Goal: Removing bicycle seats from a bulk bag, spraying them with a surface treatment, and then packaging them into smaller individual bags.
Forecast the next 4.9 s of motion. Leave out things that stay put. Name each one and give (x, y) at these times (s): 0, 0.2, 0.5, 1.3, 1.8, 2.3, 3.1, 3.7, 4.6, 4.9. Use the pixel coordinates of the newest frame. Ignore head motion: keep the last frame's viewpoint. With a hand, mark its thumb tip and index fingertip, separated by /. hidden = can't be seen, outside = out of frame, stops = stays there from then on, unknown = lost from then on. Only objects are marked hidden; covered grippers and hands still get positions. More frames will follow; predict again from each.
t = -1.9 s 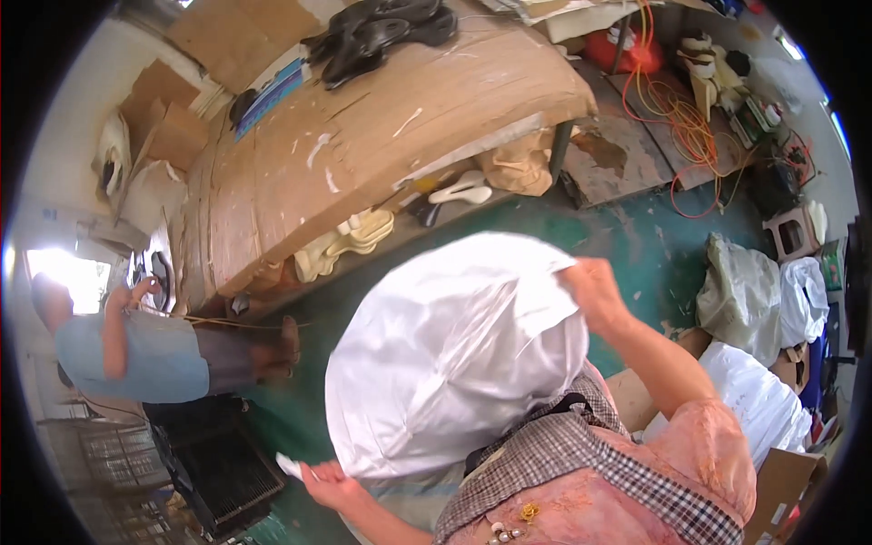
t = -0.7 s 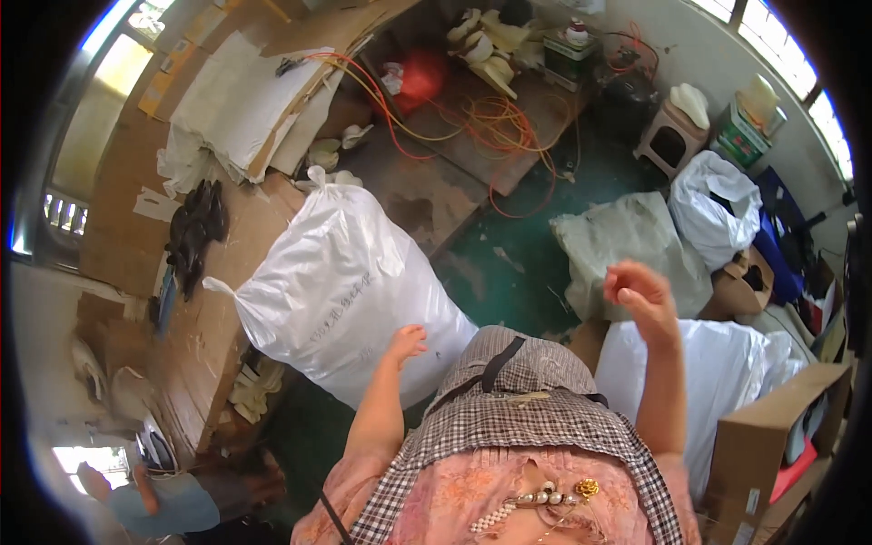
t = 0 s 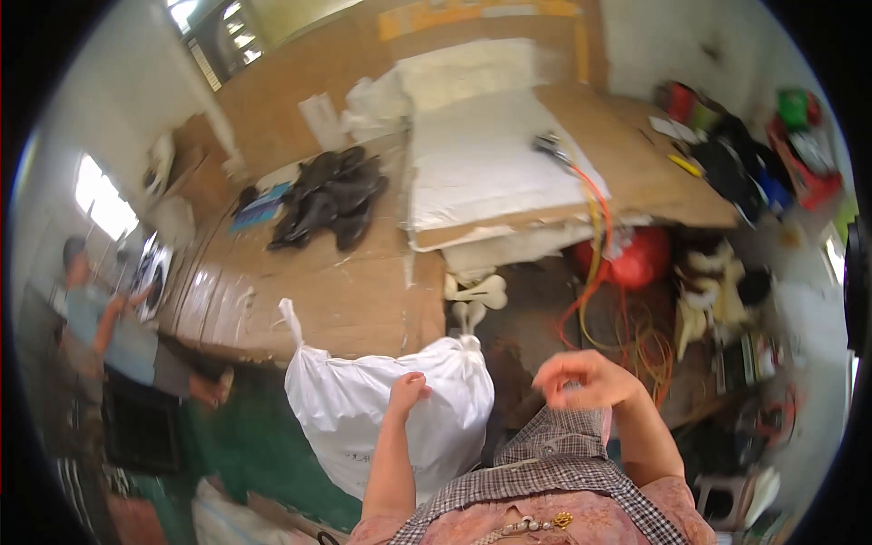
stack of black bicycle seats: (334, 207) (334, 207) (334, 207) (334, 207) (336, 216) (271, 242) (230, 272) stops
small pile of black bicycle seats: (347, 169) (347, 169) (347, 169) (347, 169) (347, 169) (347, 169) (316, 181) (264, 203) stops
left hand: (423, 381)/(424, 379) (385, 383)/(386, 383) (344, 409)/(343, 413) (377, 274)/(389, 277) (362, 242)/(367, 242) (261, 249)/(266, 246) (284, 270)/(274, 274) (292, 283)/(284, 291) (363, 355)/(360, 363) (465, 397)/(463, 405)
right hand: (555, 410)/(542, 398) (529, 294)/(524, 292) (464, 231)/(466, 234) (397, 186)/(399, 202) (380, 172)/(380, 182) (278, 193)/(277, 201) (325, 171)/(334, 174) (335, 150)/(327, 168) (664, 190)/(668, 189) (696, 182)/(701, 181)

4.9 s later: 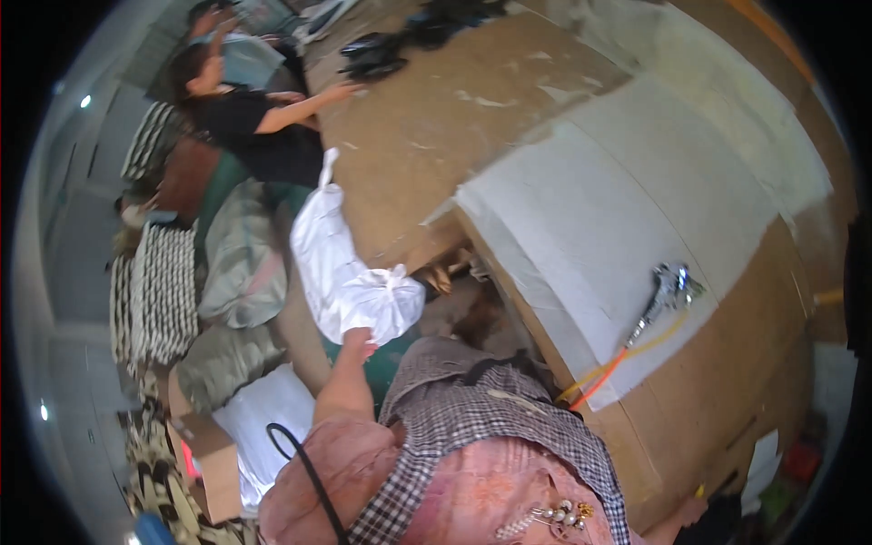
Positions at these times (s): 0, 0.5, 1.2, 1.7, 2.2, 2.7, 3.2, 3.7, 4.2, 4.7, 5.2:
large white woven sack: (347, 279) (347, 279) (347, 279) (350, 278) (330, 262) (330, 262) (356, 278) (354, 287) (352, 287) (352, 286) (339, 274)
yellow utility knife: (700, 492) (712, 347) (331, 179) (343, 199) (361, 182) (382, 232) (386, 245) (396, 307) (406, 311) (405, 317) (421, 282)
white tie string: hidden hidden (339, 203) (330, 220) (333, 215) (308, 237) (376, 284) hidden hidden hidden (382, 242)
left hand: (373, 322)/(372, 323) (348, 277)/(350, 277) (356, 206)/(358, 209) (351, 223)/(354, 225) (357, 229)/(358, 231) (319, 250)/(325, 251) (414, 301)/(424, 305) (434, 314)/(442, 322) (424, 317)/(432, 323) (425, 325)/(433, 330) (390, 345)/(398, 344)
right hand: (698, 501)/(702, 507) (725, 349)/(715, 343) (338, 188)/(337, 177) (350, 199)/(352, 197) (372, 183)/(371, 179) (392, 230)/(391, 229) (401, 244)/(403, 244) (419, 308)/(406, 304) (428, 314)/(416, 308) (430, 319)/(418, 314) (435, 290)/(432, 276)

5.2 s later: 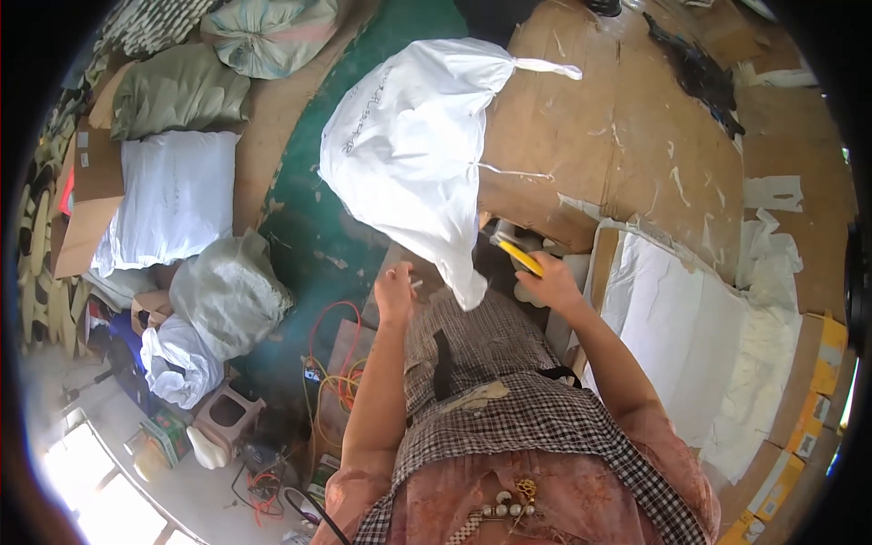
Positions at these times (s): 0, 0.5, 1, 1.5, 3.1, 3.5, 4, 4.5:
large white woven sack: (413, 150) (413, 150) (413, 150) (413, 150) (413, 150) (413, 150) (415, 145) (400, 130)
yellow utility knife: (518, 255) (547, 178) (464, 203) (457, 195) (450, 143) (442, 154) (488, 183) (526, 160)
white tie string: (515, 172) (490, 164) (452, 134) (477, 130) (454, 93) (477, 84) (475, 84) (378, 45)
left hand: (411, 266)/(417, 270) (467, 172)/(460, 183) (434, 148)/(428, 167) (442, 142)/(434, 160) (432, 110)/(417, 116) (443, 100)/(431, 112) (461, 94)/(438, 89) (371, 68)/(356, 74)
right hand: (519, 272)/(525, 256) (540, 198)/(539, 194) (460, 214)/(462, 207) (450, 204)/(460, 195) (445, 149)/(445, 145) (431, 165)/(429, 161) (485, 192)/(484, 182) (518, 167)/(517, 159)

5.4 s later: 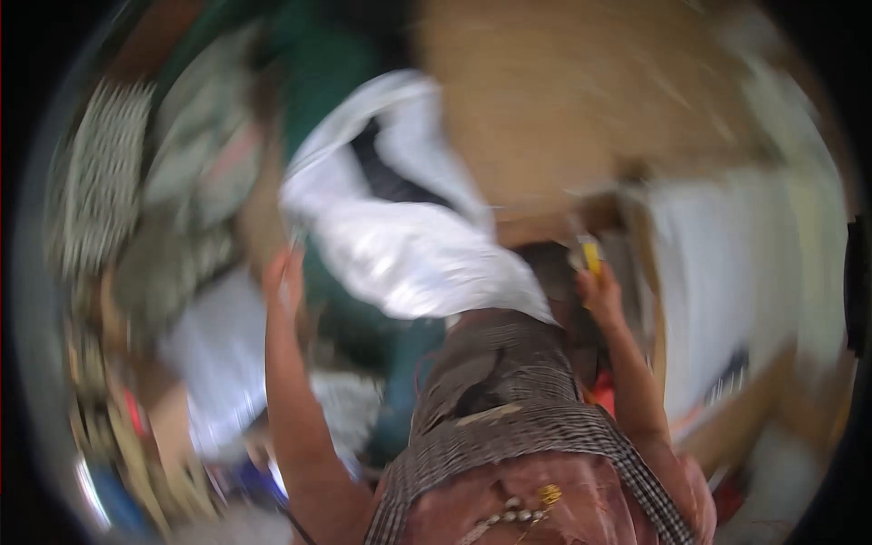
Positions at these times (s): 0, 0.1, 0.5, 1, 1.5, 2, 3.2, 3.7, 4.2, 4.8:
large white woven sack: (395, 225) (395, 225) (395, 225) (395, 225) (395, 225) (395, 225) (395, 225) (395, 225) (395, 225) (386, 206)
yellow utility knife: (589, 253) (593, 295) (670, 462) (678, 481) (678, 481) (678, 481) (678, 481) (678, 481) (678, 481) hidden
white tie string: (293, 248) (333, 266) (345, 251) (277, 182) (417, 303) (629, 481) hidden hidden hidden hidden
left hand: (311, 246)/(314, 248) (343, 266)/(345, 268) (348, 249)/(353, 246) (285, 159)/(284, 175) (473, 277)/(458, 289) (634, 488)/(626, 480) outside outside outside (329, 283)/(318, 281)
right hand: (585, 275)/(590, 275) (594, 315)/(596, 312) (653, 450)/(669, 445) (618, 456)/(633, 450) (596, 440)/(603, 432) outside outside (640, 535)/(650, 535) (514, 261)/(523, 242) (453, 207)/(470, 174)

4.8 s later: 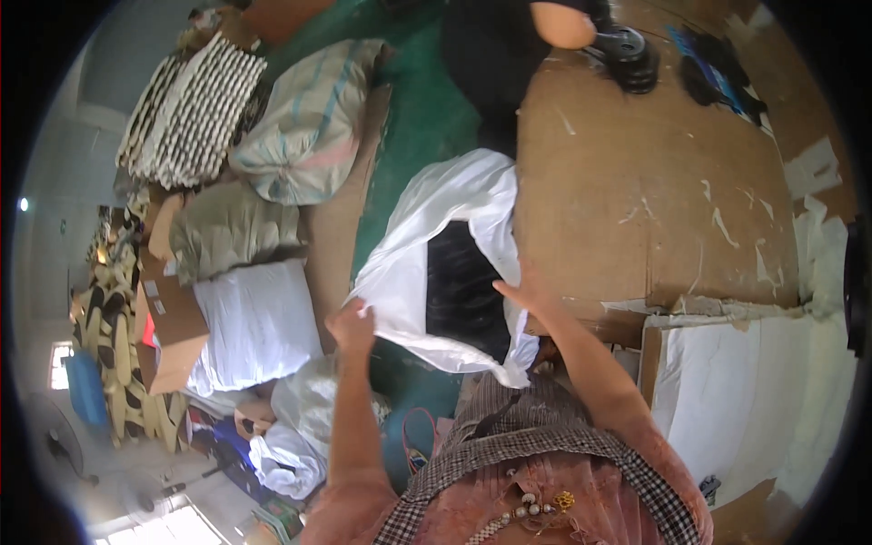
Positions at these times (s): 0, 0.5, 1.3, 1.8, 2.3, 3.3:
large white woven sack: (443, 266) (456, 266) (433, 260) (457, 260) stops
bundle of nested black bicycle seats: (463, 289) (463, 289) (463, 289) (463, 289) (427, 264) (455, 278)
left hand: (376, 314)/(367, 308) (527, 323)/(514, 316) (482, 322)/(481, 321) (476, 308)/(463, 293) (407, 276)/(399, 274) (447, 322)/(427, 301)
right hand: (498, 286)/(520, 261) (527, 262)/(528, 261) (554, 268)/(551, 277) (584, 261)/(581, 263) (443, 249)/(435, 238) (482, 291)/(497, 270)

